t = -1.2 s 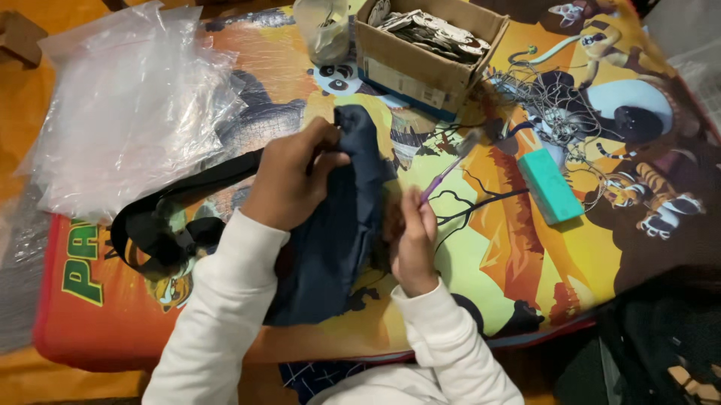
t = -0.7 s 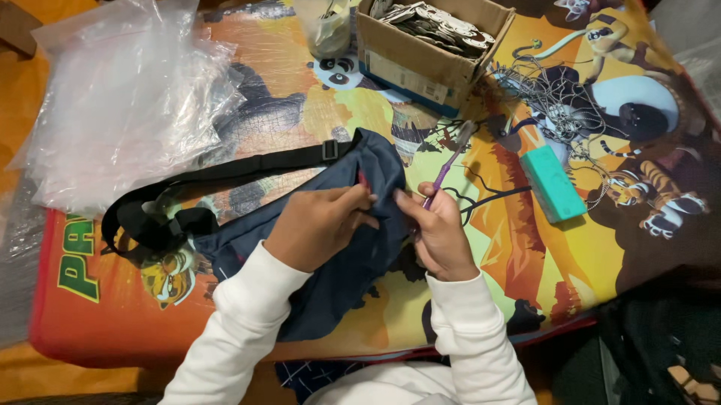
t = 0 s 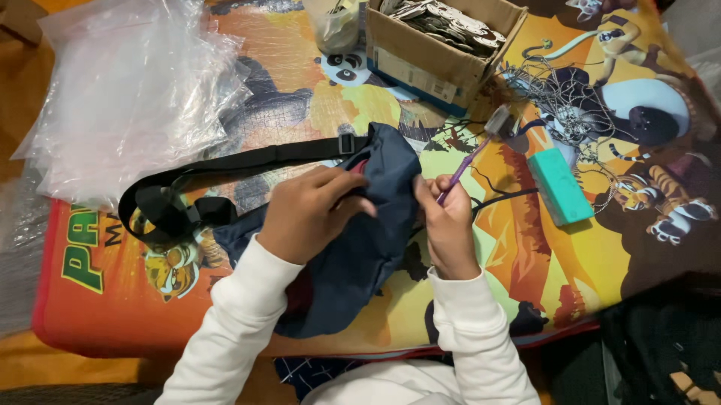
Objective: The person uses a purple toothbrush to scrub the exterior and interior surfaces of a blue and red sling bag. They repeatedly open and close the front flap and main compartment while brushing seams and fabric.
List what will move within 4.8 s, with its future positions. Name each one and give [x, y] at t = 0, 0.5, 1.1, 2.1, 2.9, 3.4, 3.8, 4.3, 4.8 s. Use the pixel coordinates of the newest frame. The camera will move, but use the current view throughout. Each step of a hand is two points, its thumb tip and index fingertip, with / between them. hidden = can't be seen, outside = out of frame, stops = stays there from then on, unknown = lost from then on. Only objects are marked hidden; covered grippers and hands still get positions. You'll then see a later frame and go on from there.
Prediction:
blue and red sling bag: [344, 236] [351, 233] [336, 196] [358, 192] [389, 170] [390, 149] [406, 135] [391, 145] [391, 155]
purple toothbrush: [464, 165] [466, 177] [427, 179] [446, 196] [481, 204] [520, 139] [558, 118] [429, 240] [410, 268]
left hand: [371, 198]/[364, 187] [374, 164]/[355, 167] [342, 237]/[326, 218] [339, 193]/[301, 172] [346, 208]/[341, 204] [370, 230]/[352, 191] [362, 212]/[365, 203] [377, 196]/[356, 203] [364, 182]/[356, 193]
right hand: [422, 177]/[439, 185] [446, 168]/[434, 185] [381, 204]/[389, 202] [384, 221]/[394, 211] [399, 231]/[438, 227] [445, 155]/[480, 166] [454, 146]/[507, 147] [447, 254]/[455, 258] [426, 273]/[431, 271]

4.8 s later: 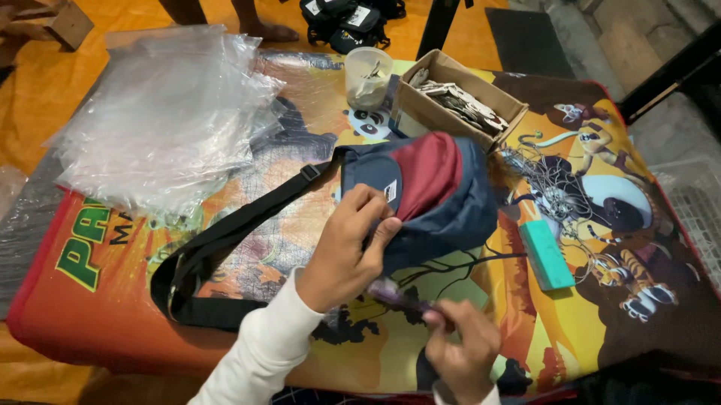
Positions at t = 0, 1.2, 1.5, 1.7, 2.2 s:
blue and red sling bag: [422, 197] [389, 214] [392, 215] [384, 212] [380, 210]
purple toothbrush: [415, 305] [419, 272] [396, 286] [453, 247] [424, 286]
left hand: [396, 217]/[385, 225] [367, 209]/[356, 229] [367, 210]/[356, 235] [355, 206]/[343, 231] [351, 215]/[345, 239]
right hand: [430, 311]/[434, 310] [442, 272]/[427, 278] [403, 286]/[412, 284] [462, 267]/[467, 266] [442, 293]/[437, 296]

